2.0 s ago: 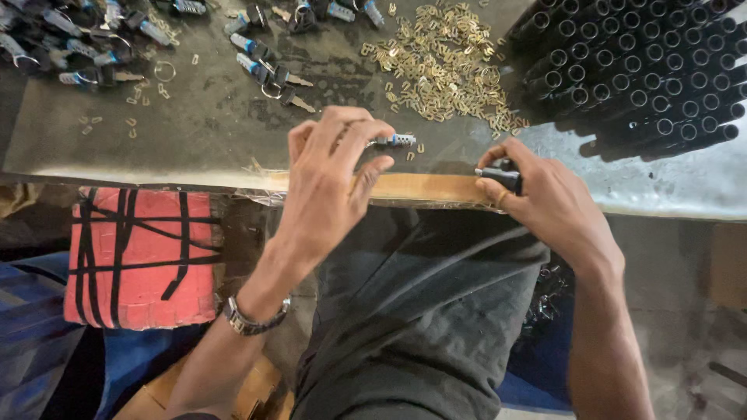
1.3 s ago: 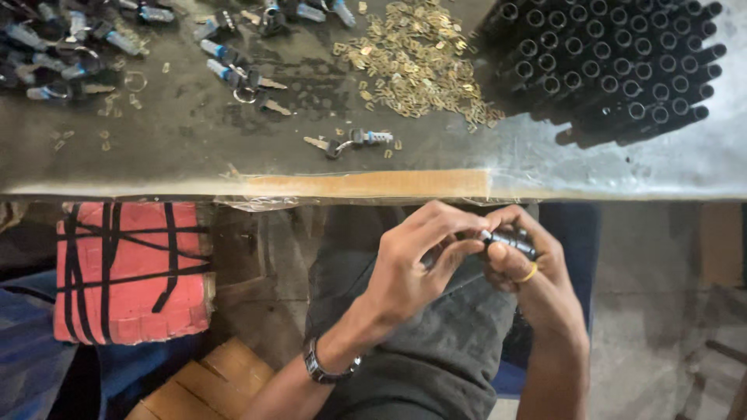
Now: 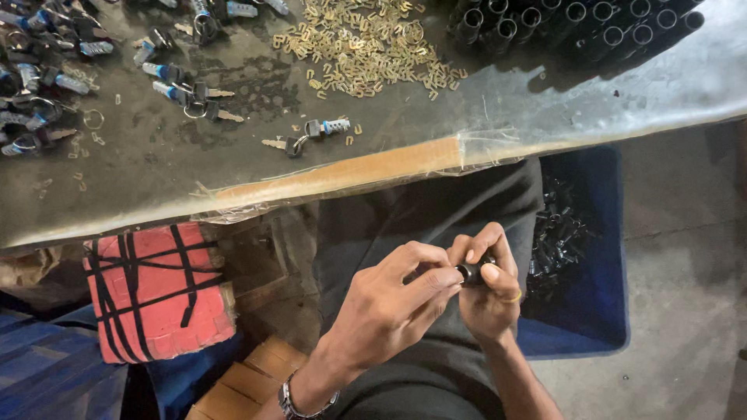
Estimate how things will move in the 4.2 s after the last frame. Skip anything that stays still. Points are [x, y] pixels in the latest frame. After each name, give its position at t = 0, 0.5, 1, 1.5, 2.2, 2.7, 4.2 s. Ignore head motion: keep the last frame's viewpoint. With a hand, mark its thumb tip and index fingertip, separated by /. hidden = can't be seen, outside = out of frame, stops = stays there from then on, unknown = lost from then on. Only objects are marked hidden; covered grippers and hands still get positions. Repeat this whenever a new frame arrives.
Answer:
black tubular lock housing: [472, 274] [469, 268] [448, 260] [434, 242] [465, 257] [472, 339] [462, 303]
lock cylinder with keys: [322, 128] [322, 128] [322, 128] [386, 234] [431, 264] [430, 362] hidden
left hand: [454, 290]/[453, 275] [457, 298]/[447, 240] [311, 151]/[302, 121] [363, 249]/[362, 235] [423, 293]/[414, 268] [406, 354]/[405, 387] [434, 329]/[442, 304]
right hand: [487, 270]/[475, 258] [491, 261]/[475, 253] [468, 252]/[448, 249] [408, 246]/[408, 233] [446, 260]/[441, 251] [450, 362]/[446, 330] [461, 280]/[470, 294]

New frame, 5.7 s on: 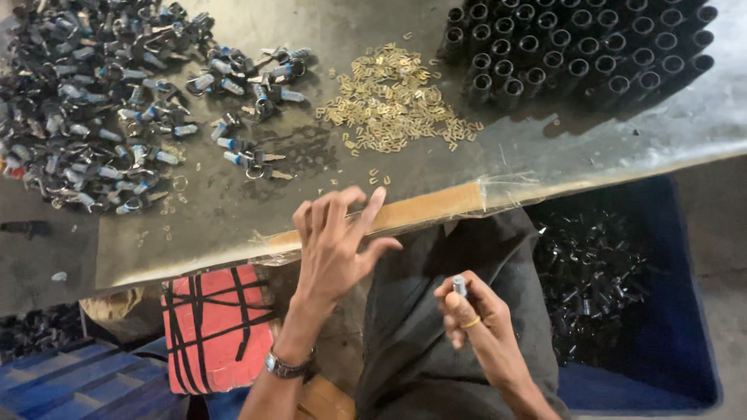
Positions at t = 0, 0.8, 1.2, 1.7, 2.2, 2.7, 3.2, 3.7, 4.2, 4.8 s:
lock cylinder with keys: [460, 288] [465, 299] [473, 291] [471, 294] [470, 297] [468, 297] [467, 313] [424, 306] [430, 272] [441, 300]
black tubular lock housing: hidden hidden hidden hidden hidden hidden hidden hidden [567, 215] [523, 300]
left hand: [395, 241]/[378, 192] [425, 282]/[426, 275] [428, 289]/[433, 283] [451, 296]/[446, 287] [455, 299]/[449, 293] [453, 298]/[447, 291] [462, 315]/[467, 298] [426, 313]/[430, 303] [415, 280]/[443, 264] [426, 301]/[436, 338]
right hand: [453, 295]/[441, 297] [468, 316]/[467, 297] [490, 285]/[469, 290] [489, 299]/[469, 304] [485, 302]/[471, 305] [483, 300]/[468, 304] [475, 318]/[475, 315] [510, 118]/[536, 83] [551, 224]/[590, 207] [541, 314]/[530, 285]

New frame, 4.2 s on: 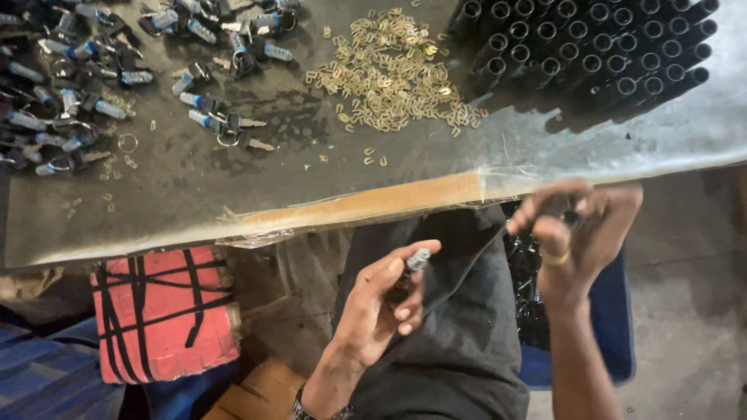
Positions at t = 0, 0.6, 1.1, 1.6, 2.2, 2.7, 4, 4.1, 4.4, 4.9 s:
lock cylinder with keys: [416, 261] [431, 292] [461, 312] [468, 324] hidden hidden hidden hidden hidden hidden
black tubular lock housing: [565, 212] [508, 292] [495, 311] [492, 320] hidden hidden hidden hidden hidden hidden
lock cylinder with keys: [209, 121] [209, 121] [209, 121] [209, 121] [211, 123] [284, 153] [451, 291] [450, 296] stops
left hand: [402, 269]/[428, 253] [413, 291]/[420, 328] [455, 319]/[445, 338] [465, 332]/[460, 327] [234, 141]/[236, 112] [294, 169]/[287, 163] [431, 288]/[428, 278] [436, 290]/[435, 280] [435, 297]/[432, 287] [436, 299]/[434, 291]
right hand: [553, 221]/[584, 205] [529, 307]/[513, 278] [510, 306]/[506, 296] [498, 296]/[505, 305] [550, 277]/[555, 262] [407, 282]/[396, 263] [450, 302]/[432, 290] [449, 307]/[435, 296] [449, 310]/[436, 302] [447, 311]/[439, 301]

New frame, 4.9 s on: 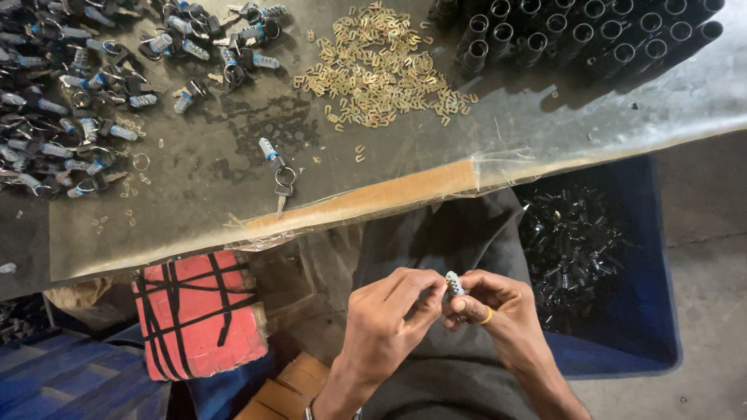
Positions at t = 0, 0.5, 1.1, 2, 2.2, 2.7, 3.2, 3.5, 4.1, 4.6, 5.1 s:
lock cylinder with keys: [454, 287] [458, 310] [398, 280] [439, 296] [450, 300] [467, 301] [471, 310] hidden hidden hidden hidden
lock cylinder with keys: [273, 156] [273, 156] [273, 156] [273, 156] [273, 156] [273, 156] [273, 156] [273, 156] [334, 178] [474, 260] [453, 269]
black tubular lock housing: hidden hidden hidden [529, 291] [513, 304] [501, 303] [504, 309] hidden hidden hidden hidden
left hand: [439, 291]/[435, 283] [457, 313]/[455, 293] [391, 282]/[392, 276] [417, 293]/[433, 321] [432, 296]/[440, 326] [454, 304]/[461, 331] [463, 321]/[445, 321] [489, 326]/[488, 317] [333, 188]/[329, 187] [381, 218]/[356, 177] [413, 280]/[419, 274]
right hand: [457, 302]/[450, 292] [458, 330]/[453, 315] [524, 73]/[554, 31] [562, 297]/[534, 275] [539, 297]/[526, 284] [519, 284]/[519, 285] [508, 286]/[516, 296] [503, 287]/[510, 302] [464, 264]/[454, 235] [472, 269]/[456, 259] [466, 268]/[436, 276]

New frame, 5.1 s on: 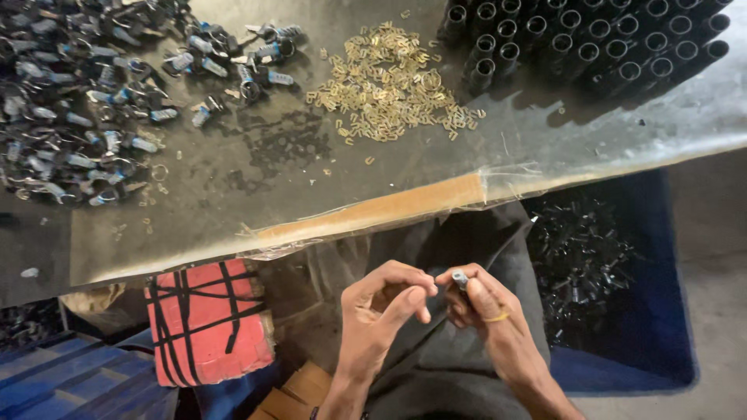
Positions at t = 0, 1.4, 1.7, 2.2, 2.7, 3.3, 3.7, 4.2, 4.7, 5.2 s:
lock cylinder with keys: [461, 281] [478, 297] [471, 287] [477, 281] [470, 288] [469, 289] [466, 324] [401, 304] [403, 286] [401, 271]
black tubular lock housing: hidden hidden hidden hidden hidden hidden hidden hidden [503, 62] [551, 104]
small brass U-shaped clip: hidden [442, 293] [446, 290] [448, 286] [458, 285] [461, 284] hidden hidden hidden hidden
left hand: [420, 291]/[427, 285] [435, 300]/[436, 290] [440, 294]/[436, 287] [442, 293]/[438, 285] [451, 289]/[446, 280] [454, 292]/[450, 284] [464, 326]/[467, 314] [402, 305]/[404, 301] [402, 287]/[410, 285] [402, 273]/[416, 256]
right hand: [474, 280]/[443, 288] [499, 282]/[470, 286] [473, 298]/[464, 284] [489, 282]/[471, 277] [486, 291]/[475, 296] [481, 298]/[474, 297] [479, 328]/[475, 308] [481, 82]/[495, 44] [491, 92]/[504, 61] [534, 121]/[569, 99]

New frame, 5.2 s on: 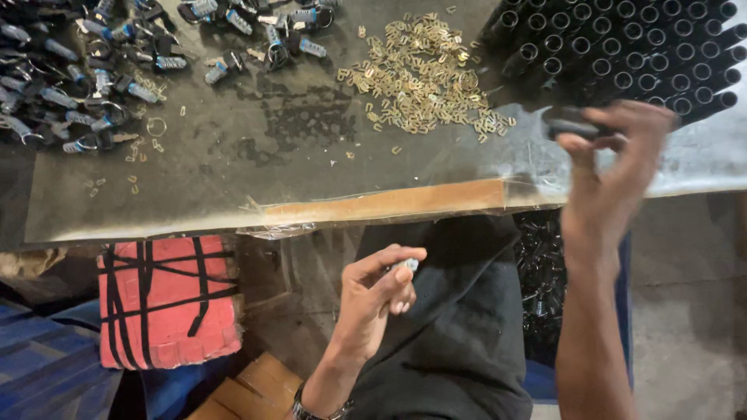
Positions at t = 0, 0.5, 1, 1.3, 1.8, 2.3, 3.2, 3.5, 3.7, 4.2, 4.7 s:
lock cylinder with keys: [409, 267] [430, 275] [450, 291] [453, 296] [477, 319] [476, 329] hidden hidden hidden hidden hidden
black tubular lock housing: [577, 124] [579, 291] [526, 279] [526, 305] [507, 320] [501, 327] hidden hidden hidden hidden hidden
lock cylinder with keys: [307, 45] [307, 45] [307, 45] [307, 45] [307, 45] [307, 45] [321, 138] [435, 263] [462, 279] [462, 277] [409, 277]
left hand: [408, 269]/[421, 254] [421, 286]/[444, 293] [444, 301]/[452, 328] [444, 300]/[452, 329] [468, 324]/[459, 342] [473, 335]/[460, 332] [331, 150]/[321, 135] [373, 148]/[392, 120] [345, 111]/[374, 84] [316, 146]/[335, 109] [337, 151]/[325, 151]
right hand: [560, 138]/[591, 123] [561, 280]/[555, 276] [523, 296]/[524, 268] [557, 306]/[528, 292] [525, 309]/[516, 302] [504, 302]/[504, 314] [494, 299]/[501, 262] [420, 261]/[411, 272] [449, 279]/[440, 294] [450, 280]/[441, 290] [399, 283]/[396, 297]

